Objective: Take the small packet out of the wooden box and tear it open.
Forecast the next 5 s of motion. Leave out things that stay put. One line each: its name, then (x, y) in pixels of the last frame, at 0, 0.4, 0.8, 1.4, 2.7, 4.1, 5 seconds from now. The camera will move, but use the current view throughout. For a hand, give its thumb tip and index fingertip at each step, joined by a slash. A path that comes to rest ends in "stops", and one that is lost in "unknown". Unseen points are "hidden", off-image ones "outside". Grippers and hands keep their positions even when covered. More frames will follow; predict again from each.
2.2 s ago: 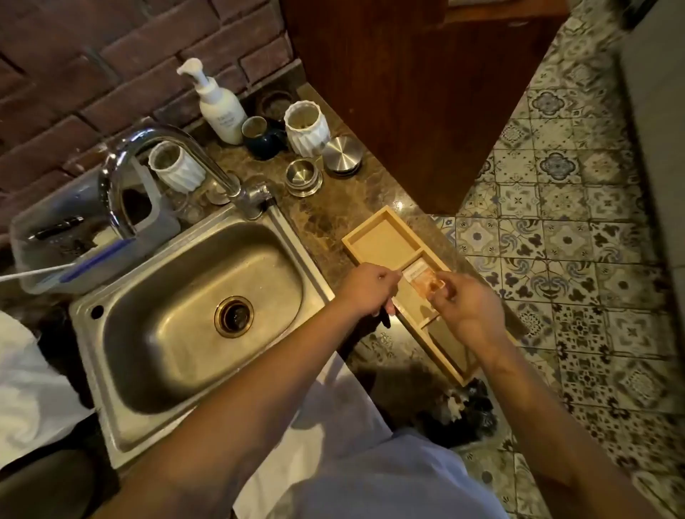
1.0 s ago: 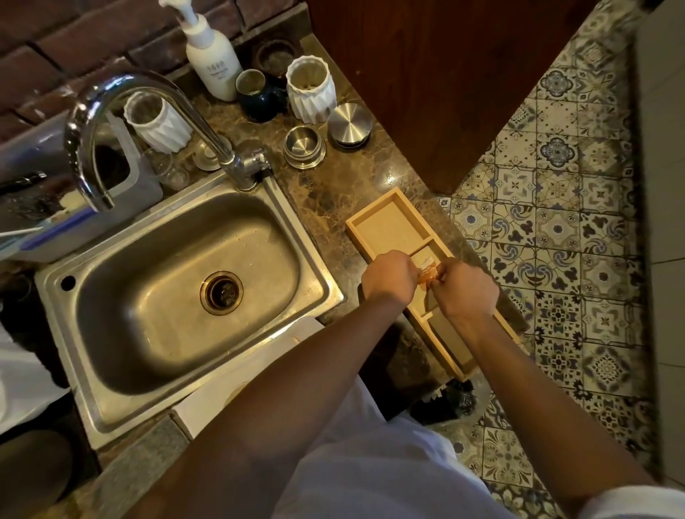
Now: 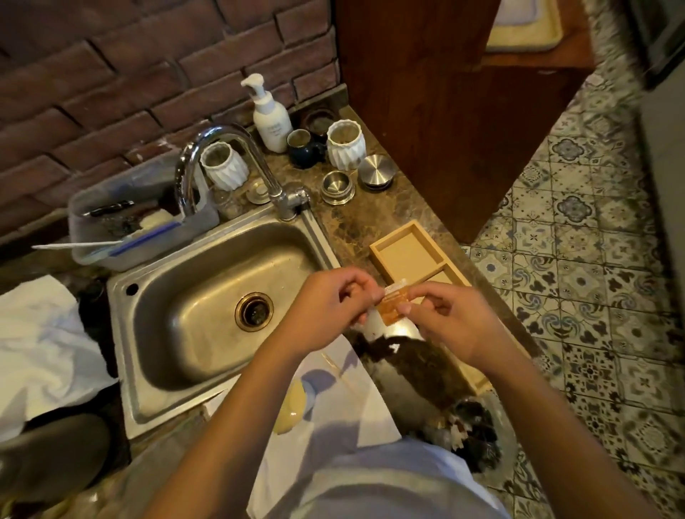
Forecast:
small orange and white packet: (393, 304) (310, 339) (211, 401) (112, 479) (72, 490) (130, 417) (150, 399)
left hand: (379, 292)/(381, 294) (285, 329)/(298, 330) (187, 391)/(199, 375) (92, 441)/(103, 442) (59, 462)/(97, 446) (128, 390)/(142, 396) (152, 368)/(164, 382)
right hand: (401, 305)/(399, 300) (326, 350)/(320, 341) (241, 380)/(226, 371) (115, 454)/(124, 456) (64, 484)/(81, 478) (136, 383)/(148, 385) (155, 378)/(154, 374)

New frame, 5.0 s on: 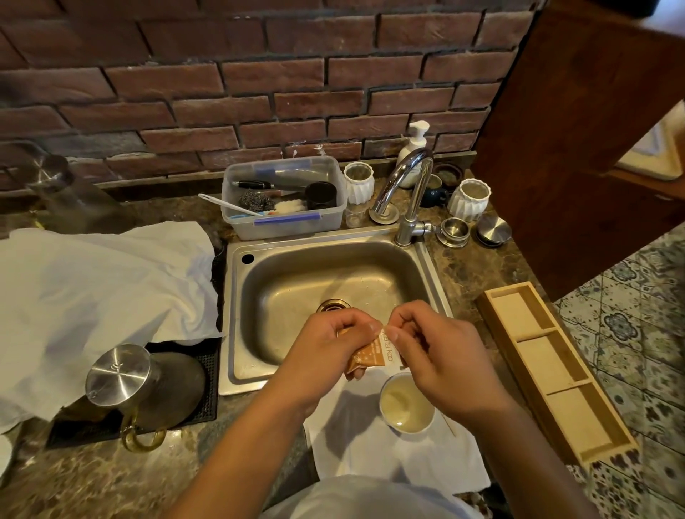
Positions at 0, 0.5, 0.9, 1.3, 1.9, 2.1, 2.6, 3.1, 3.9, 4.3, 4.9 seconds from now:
small orange and white packet: (371, 351) (378, 352) (374, 360) (366, 351) (368, 339) (366, 344) (360, 343) (356, 334) (354, 349) (352, 346) (353, 340)
left hand: (375, 325)/(383, 341) (381, 324)/(386, 340) (382, 337)/(381, 351) (377, 326)/(386, 336) (375, 324)/(380, 332) (375, 335)/(379, 339) (375, 326)/(378, 336) (369, 318)/(373, 332) (372, 339)/(371, 353) (367, 338)/(367, 350) (370, 331)/(366, 350)
right hand: (388, 334)/(387, 330) (394, 336)/(390, 339) (390, 344)/(386, 346) (387, 333)/(383, 323) (391, 333)/(385, 339) (388, 339)/(383, 340) (381, 330)/(374, 326) (384, 329)/(381, 325) (377, 350)/(378, 353) (373, 345)/(371, 352) (374, 342)/(376, 344)

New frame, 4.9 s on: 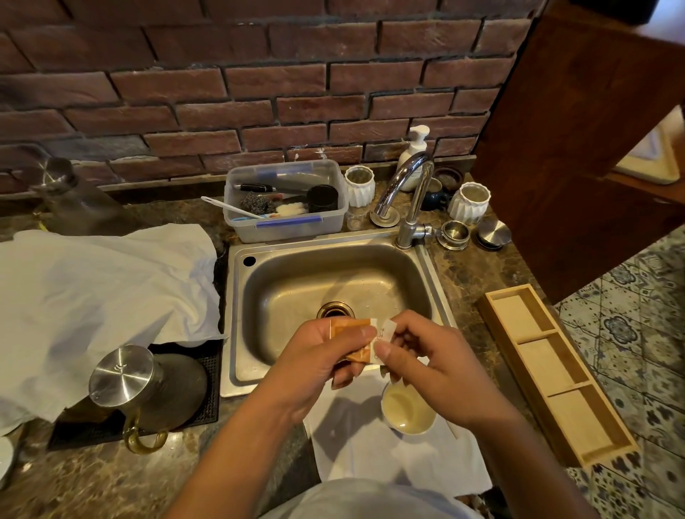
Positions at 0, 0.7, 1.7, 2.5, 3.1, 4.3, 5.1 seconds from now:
small orange and white packet: (356, 340) (358, 336) (354, 331) (351, 324) (370, 338) (373, 363) (375, 400)
white packet top strip: hidden hidden hidden (384, 341) (393, 314) (398, 329) (397, 346)
left hand: (373, 331)/(369, 350) (375, 340)/(372, 356) (375, 335)/(372, 353) (373, 329)/(370, 345) (379, 335)/(381, 310) (378, 333)/(383, 344) (390, 380)/(393, 385)
right hand: (377, 342)/(379, 344) (379, 346)/(377, 346) (382, 347)/(382, 355) (388, 335)/(372, 329) (385, 326)/(375, 347) (391, 342)/(386, 352) (392, 366)/(392, 386)

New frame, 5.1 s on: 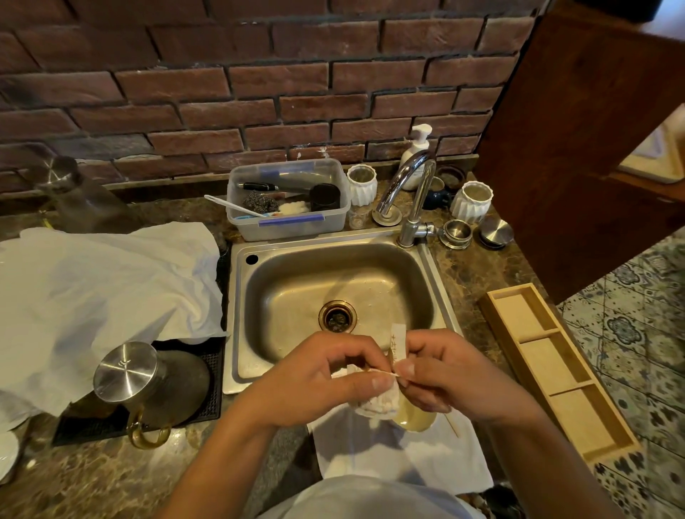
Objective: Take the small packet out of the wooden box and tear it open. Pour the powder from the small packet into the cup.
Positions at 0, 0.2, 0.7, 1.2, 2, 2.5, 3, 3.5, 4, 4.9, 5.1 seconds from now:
small orange and white packet: (376, 396) (359, 391) (350, 351) (374, 372) (444, 397) (449, 395) (455, 392) (447, 394) (438, 383) (413, 406) (413, 417)
white packet top strip: (398, 342) (430, 311) (416, 326) (434, 365) (498, 407) (491, 404) (482, 402) hidden hidden (490, 401) (490, 401)
left hand: (391, 376)/(394, 381) (371, 367)/(377, 375) (352, 327)/(358, 338) (374, 363)/(384, 361) (432, 392)/(439, 388) (442, 390)/(444, 392) (448, 391)/(448, 391) (436, 384)/(445, 381) (425, 381)/(433, 374) (404, 414)/(409, 420) (405, 421)/(404, 442)
right hand: (393, 363)/(393, 383) (419, 336)/(427, 356) (411, 343)/(423, 370) (431, 386)/(435, 404) (491, 416)/(481, 437) (490, 415)/(487, 433) (492, 413)/(494, 429) (485, 390)/(482, 407) (455, 396)/(450, 398) (418, 414)/(425, 430) (419, 422)/(426, 435)

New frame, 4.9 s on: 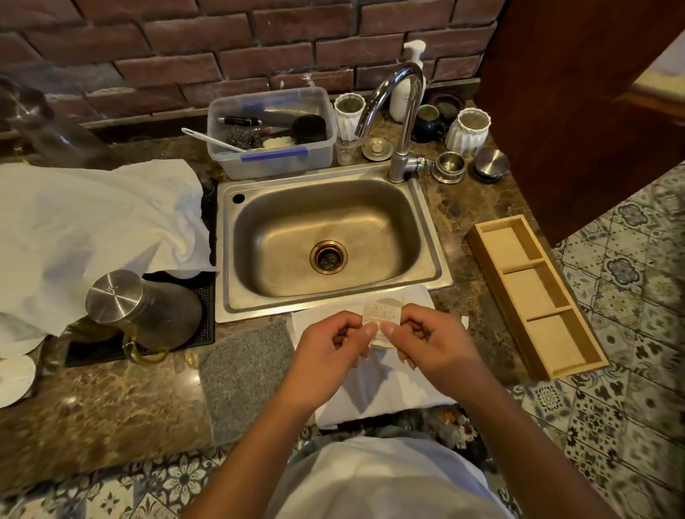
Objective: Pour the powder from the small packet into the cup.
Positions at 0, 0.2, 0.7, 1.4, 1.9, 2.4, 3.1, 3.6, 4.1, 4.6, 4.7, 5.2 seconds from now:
small orange and white packet: (381, 320) (382, 330) (397, 331) (393, 332) (392, 341) (390, 341) (388, 340) (388, 340) stops
left hand: (372, 326)/(377, 332) (373, 333)/(372, 352) (390, 337)/(387, 360) (385, 332)/(387, 362) (382, 339)/(386, 365) (381, 338)/(387, 367) (379, 336)/(385, 366) (378, 338)/(385, 365) (384, 337)/(390, 364) (388, 341)/(394, 361) (387, 340)/(393, 360) (385, 334)/(393, 358)
right hand: (385, 326)/(392, 341) (387, 334)/(393, 345) (406, 333)/(421, 352) (399, 333)/(409, 351) (398, 341)/(409, 364) (395, 339)/(404, 361) (393, 335)/(400, 356) (392, 336)/(404, 359) (392, 340)/(406, 362) (394, 336)/(405, 359) (393, 336)/(404, 359) (393, 330)/(403, 358)

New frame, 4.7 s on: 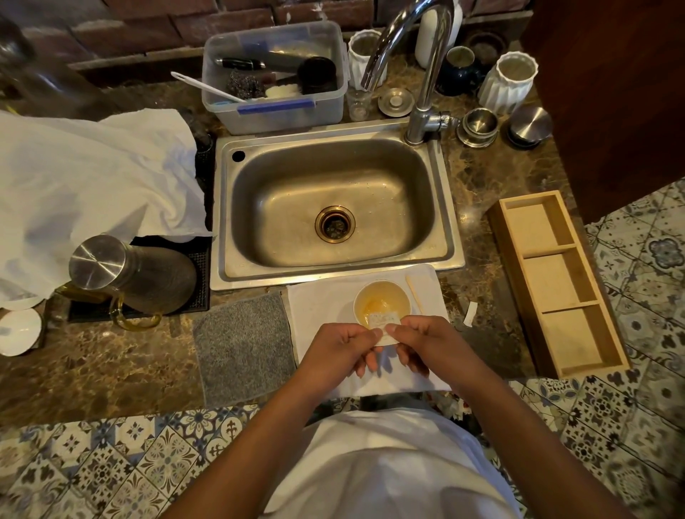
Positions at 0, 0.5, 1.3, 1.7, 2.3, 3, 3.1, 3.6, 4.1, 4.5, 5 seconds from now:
small orange and white packet: (384, 326) (383, 324) (383, 322) (384, 325) (386, 328) (384, 325) (385, 324) (385, 327) (389, 324) (383, 331) (401, 332)
left hand: (380, 329)/(384, 352) (378, 323)/(383, 349) (378, 316)/(381, 345) (378, 315)/(379, 342) (377, 319)/(377, 347) (374, 318)/(368, 346) (376, 322)/(369, 349) (375, 324)/(375, 349) (375, 323)/(379, 348) (371, 326)/(376, 348) (389, 323)/(388, 350)
right hand: (387, 324)/(396, 351) (387, 319)/(394, 351) (390, 319)/(396, 347) (393, 320)/(402, 353) (391, 323)/(404, 353) (393, 315)/(399, 347) (395, 316)/(400, 346) (393, 324)/(399, 348) (386, 328)/(389, 355) (391, 321)/(395, 349) (413, 330)/(422, 359)

